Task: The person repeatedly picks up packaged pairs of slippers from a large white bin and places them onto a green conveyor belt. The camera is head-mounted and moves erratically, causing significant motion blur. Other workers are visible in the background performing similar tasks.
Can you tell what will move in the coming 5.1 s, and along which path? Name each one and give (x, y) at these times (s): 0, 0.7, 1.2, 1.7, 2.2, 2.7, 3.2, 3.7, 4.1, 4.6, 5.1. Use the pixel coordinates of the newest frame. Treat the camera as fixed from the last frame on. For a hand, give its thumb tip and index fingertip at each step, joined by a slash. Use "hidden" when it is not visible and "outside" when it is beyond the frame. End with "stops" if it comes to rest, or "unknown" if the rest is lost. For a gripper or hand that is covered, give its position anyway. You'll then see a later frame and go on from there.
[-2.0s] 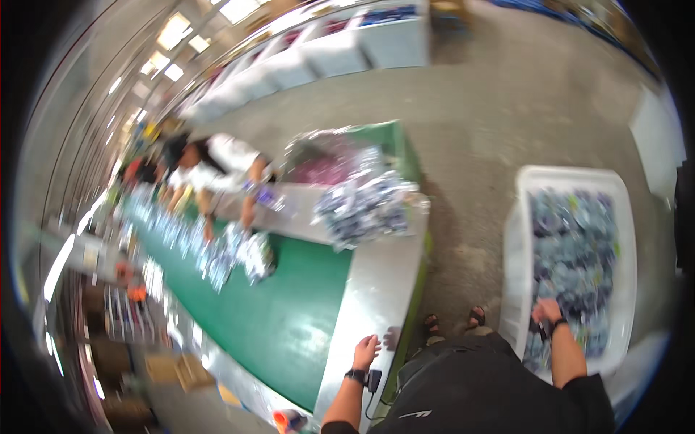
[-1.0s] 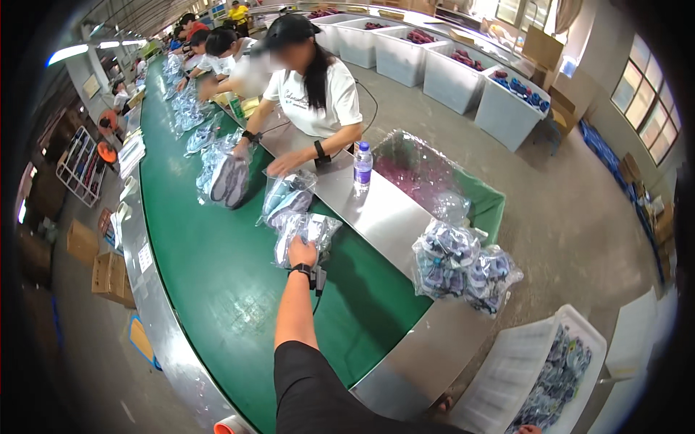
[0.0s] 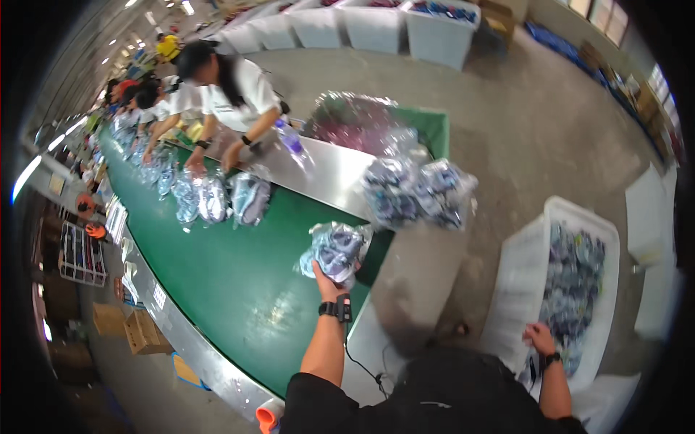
bagged pair of blue-purple shoes: (337, 250) (511, 325) (578, 261) hidden hidden hidden hidden hidden hidden hidden hidden
bagged pair of blue-purple shoes: (250, 197) (250, 197) (250, 197) (250, 197) (250, 197) (250, 197) (250, 197) (250, 197) (318, 229) (335, 254) (451, 311)
left hand: (314, 260)/(334, 249) (474, 292)/(480, 308) (448, 309)/(448, 311) (405, 360)/(405, 358) (373, 346)/(378, 346) (344, 305)/(349, 308) (297, 219)/(286, 217) (329, 238)/(305, 233) (314, 236)/(324, 236) (303, 266)/(324, 252) (448, 292)/(453, 294)
right hand: (528, 329)/(527, 327) (514, 298)/(498, 294) (583, 274)/(577, 271) (532, 283)/(529, 290) (538, 269)/(534, 274) (544, 298)/(542, 300) (549, 328)/(548, 329) (541, 320)/(539, 319) (532, 317)/(530, 317) (526, 312)/(522, 313) (522, 282)/(508, 275)

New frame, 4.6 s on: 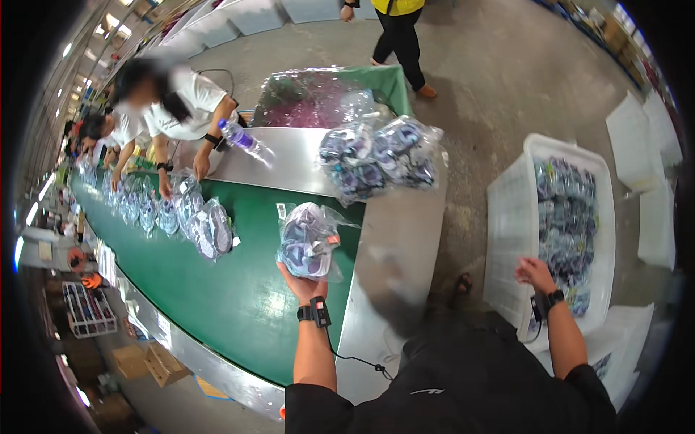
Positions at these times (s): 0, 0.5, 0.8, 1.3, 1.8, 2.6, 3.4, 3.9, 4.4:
bagged pair of blue-purple shoes: (308, 241) (462, 280) (532, 285) (560, 246) (564, 174) hidden hidden hidden hidden
bagged pair of blue-purple shoes: (212, 229) (212, 229) (212, 229) (212, 229) (212, 229) (212, 229) (232, 233) (273, 243) (300, 249)
left hand: (277, 263)/(295, 243) (429, 262)/(437, 260) (509, 257)/(504, 264) (456, 246)/(450, 245) (390, 326)/(382, 324) (355, 301)/(349, 300) (254, 229)/(238, 234) (282, 246)/(289, 238) (286, 257)/(296, 248)
right hand: (523, 261)/(519, 262) (511, 236)/(494, 230) (541, 258)/(523, 254) (558, 244)/(552, 246) (561, 192)/(553, 197) (541, 254)/(540, 260) (549, 264)/(547, 264) (536, 258)/(534, 255) (533, 266)/(530, 265)

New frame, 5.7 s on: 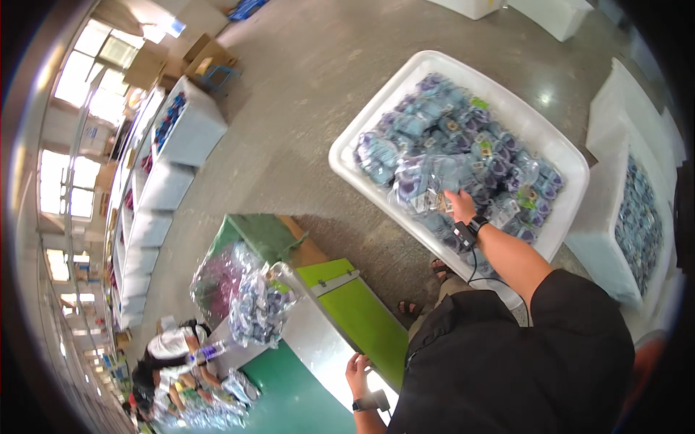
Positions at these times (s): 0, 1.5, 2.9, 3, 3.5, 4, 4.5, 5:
bagged pair of blue-purple shoes: (239, 387) (239, 387) (275, 373) (281, 373) (360, 348) (435, 237) (431, 164) (431, 164)
left hand: (361, 357)/(359, 353) (274, 374)/(271, 376) (278, 392)/(278, 380) (274, 395)/(277, 379) (304, 339)/(331, 326) (351, 305)/(363, 301) (344, 369)/(351, 365) (338, 382)/(343, 379)
right hand: (446, 196)/(448, 195) (451, 233)/(452, 231) (410, 260)/(412, 260) (388, 266)/(389, 265) (335, 309)/(346, 312) (455, 217)/(455, 219) (445, 192)/(445, 200) (459, 216)/(463, 220)

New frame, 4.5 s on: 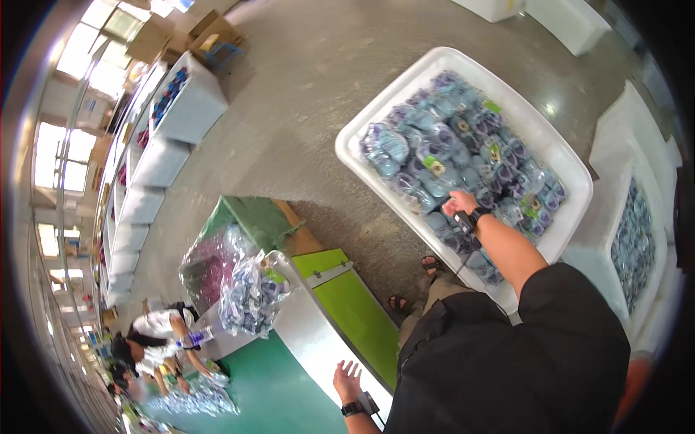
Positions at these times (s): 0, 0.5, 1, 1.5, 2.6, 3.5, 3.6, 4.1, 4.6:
bagged pair of blue-purple shoes: (217, 377) (217, 377) (217, 377) (237, 364) (303, 354) (342, 329) (364, 320) (450, 206) (477, 130)
left hand: (336, 364)/(343, 360) (328, 376)/(333, 373) (293, 377)/(296, 374) (223, 373)/(217, 374) (297, 379)/(296, 377) (319, 358)/(308, 332) (337, 339)/(333, 313) (350, 309)/(348, 300) (335, 354)/(332, 348)
right hand: (452, 191)/(450, 200) (463, 217)/(466, 222) (405, 228)/(409, 225) (413, 243)/(418, 237) (389, 249)/(393, 244) (352, 281)/(354, 285) (357, 286)/(357, 287) (475, 197)/(471, 191) (495, 156)/(495, 160)

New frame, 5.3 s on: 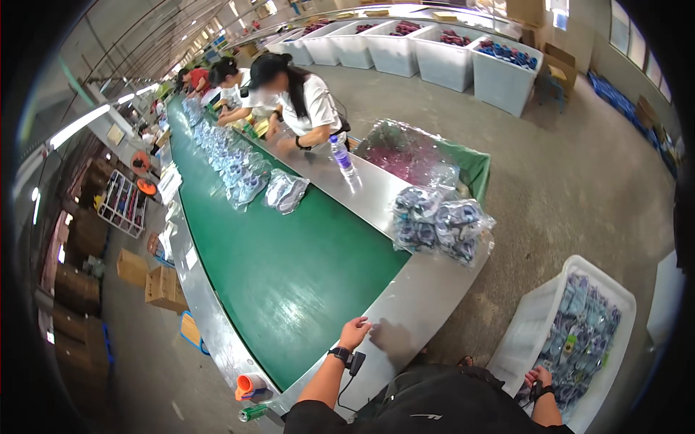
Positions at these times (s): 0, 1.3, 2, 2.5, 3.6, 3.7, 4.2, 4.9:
bagged pair of blue-purple shoes: (286, 191) (301, 210) (310, 221) (466, 304) (611, 355) (611, 355) hidden hidden
left hand: (370, 324)/(367, 320) (330, 222)/(324, 223) (306, 233)/(323, 225) (415, 296)/(428, 288) (440, 319)/(438, 327) (430, 324)/(426, 329) (397, 335)/(394, 339) (391, 337)/(393, 341)
right hand: (540, 365)/(536, 368) (535, 366)/(535, 369) (525, 357)/(522, 360) (519, 312)/(509, 312) (599, 378)/(592, 378) (586, 376)/(578, 377) (534, 373)/(529, 376) (520, 336)/(520, 337)

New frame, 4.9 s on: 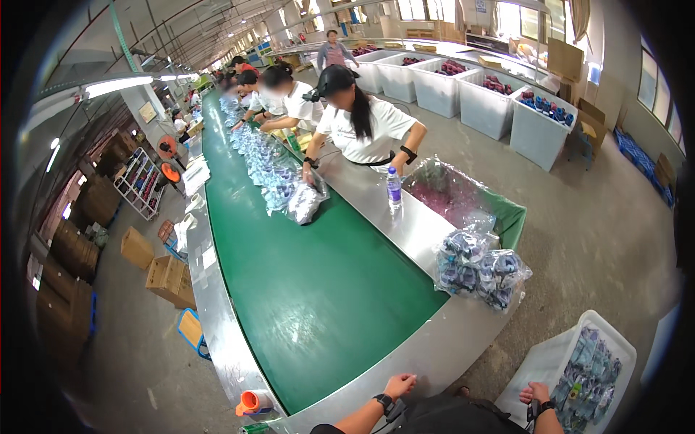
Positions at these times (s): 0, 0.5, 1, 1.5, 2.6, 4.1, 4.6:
left hand: (413, 373)/(414, 378) (396, 368)/(402, 372) stops

